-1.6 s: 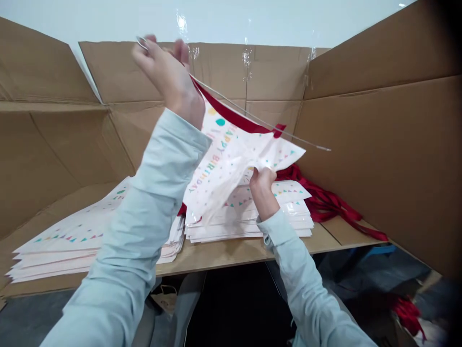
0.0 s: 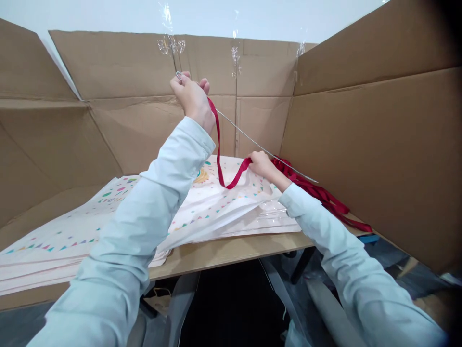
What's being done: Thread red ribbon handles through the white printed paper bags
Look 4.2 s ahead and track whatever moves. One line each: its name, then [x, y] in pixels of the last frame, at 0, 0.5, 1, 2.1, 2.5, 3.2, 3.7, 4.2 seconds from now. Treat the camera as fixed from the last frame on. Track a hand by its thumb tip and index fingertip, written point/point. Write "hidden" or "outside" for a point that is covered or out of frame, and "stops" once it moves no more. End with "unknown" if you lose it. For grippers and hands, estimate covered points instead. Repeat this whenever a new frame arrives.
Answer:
white printed birthday bag: [217, 204] [219, 203] [223, 200] [224, 206] [199, 202] stops
red ribbon: [220, 173] [234, 164] [234, 180] [252, 197] [248, 209] [238, 219] [241, 223] [249, 223]
metal threading wire: [245, 136] [259, 142] [263, 150] [295, 196] [301, 206] [284, 201] [281, 208] [306, 219]
left hand: [181, 79]/[185, 76] [197, 92]/[201, 87] [204, 101]/[207, 97] [224, 145]/[227, 143] [222, 164]/[220, 162] [216, 167]/[215, 167] [219, 168]/[219, 168] [233, 163]/[234, 163]

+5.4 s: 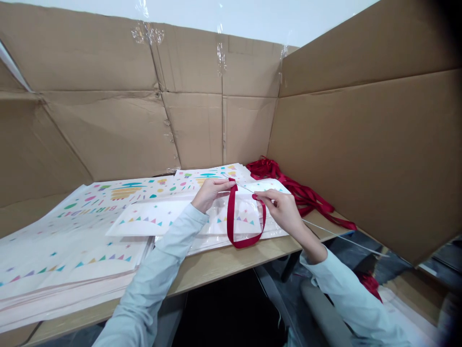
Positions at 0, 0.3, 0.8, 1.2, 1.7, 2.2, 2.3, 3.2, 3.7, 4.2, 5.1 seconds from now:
white printed birthday bag: [180, 213] [180, 213] [180, 213] [185, 214] [168, 227] [168, 228] [168, 228] [178, 222] stops
red ribbon: [235, 239] [239, 238] [259, 225] [267, 224] [259, 230] [254, 227] [254, 228] [252, 223] stops
metal threading wire: [307, 222] [306, 236] [324, 235] [357, 228] [333, 196] [297, 186] [297, 186] [293, 190] [294, 194] [300, 194] [292, 196]
left hand: [237, 183]/[235, 185] [239, 183]/[237, 184] [251, 193]/[250, 190] [242, 208]/[244, 194] [220, 217]/[221, 200] [221, 216]/[219, 198] [220, 216]/[218, 198] [231, 210]/[233, 196] [231, 209]/[234, 197] [232, 210]/[233, 196] [236, 203]/[236, 204]
right hand: [262, 197]/[252, 195] [258, 200]/[249, 197] [252, 192]/[253, 195] [270, 186]/[274, 187] [249, 205]/[249, 204] [235, 204]/[233, 203] [234, 205]/[232, 203] [246, 190]/[246, 189] [248, 195]/[248, 194] [251, 196]/[252, 188] [256, 195]/[247, 197]

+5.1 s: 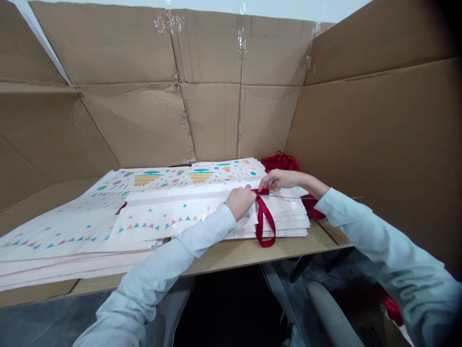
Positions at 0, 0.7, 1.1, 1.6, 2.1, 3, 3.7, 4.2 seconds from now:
metal threading wire: [310, 196] [311, 199] [307, 201] [311, 201] [310, 202] [308, 190] [293, 186] [293, 186]
left hand: [248, 197]/[248, 199] [243, 205]/[246, 194] [242, 207]/[246, 196] [240, 205]/[246, 199] [240, 207]/[248, 197] [245, 216]/[251, 198] [246, 215]/[250, 198] [245, 204]/[247, 193]
right hand: [270, 191]/[260, 193] [252, 188]/[248, 191] [248, 181]/[247, 182] [244, 182]/[243, 183] [243, 184]/[244, 179] [277, 193]/[275, 196] [256, 191]/[254, 194] [254, 191]/[250, 192]

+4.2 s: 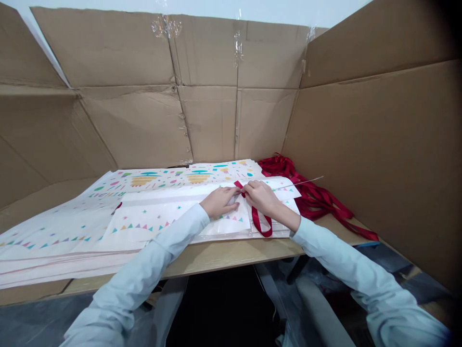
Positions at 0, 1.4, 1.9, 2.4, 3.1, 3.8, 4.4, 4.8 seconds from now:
red ribbon: [258, 220] [266, 188] [269, 198] [265, 208] [253, 200] [245, 194] stops
metal threading wire: [286, 187] [284, 192] [288, 192] [280, 192] [271, 193] [254, 196] hidden hidden
right hand: [247, 192]/[244, 193] [294, 177]/[288, 175] [297, 198]/[301, 189] unknown

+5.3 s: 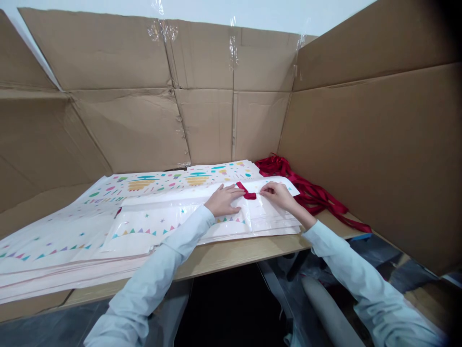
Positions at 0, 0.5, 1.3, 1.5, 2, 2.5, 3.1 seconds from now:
white printed birthday bag: [192, 212] [191, 213] [213, 212] stops
red ribbon: [247, 194] [244, 191] [253, 184] stops
left hand: [239, 209]/[246, 194] [239, 210]/[246, 194] [211, 201]/[214, 195] [123, 202]/[118, 198] [124, 206]/[125, 206] [124, 213]/[120, 204] [133, 216]/[136, 214]
right hand: [261, 193]/[261, 194] [249, 192]/[247, 195] [251, 202]/[253, 189] stops

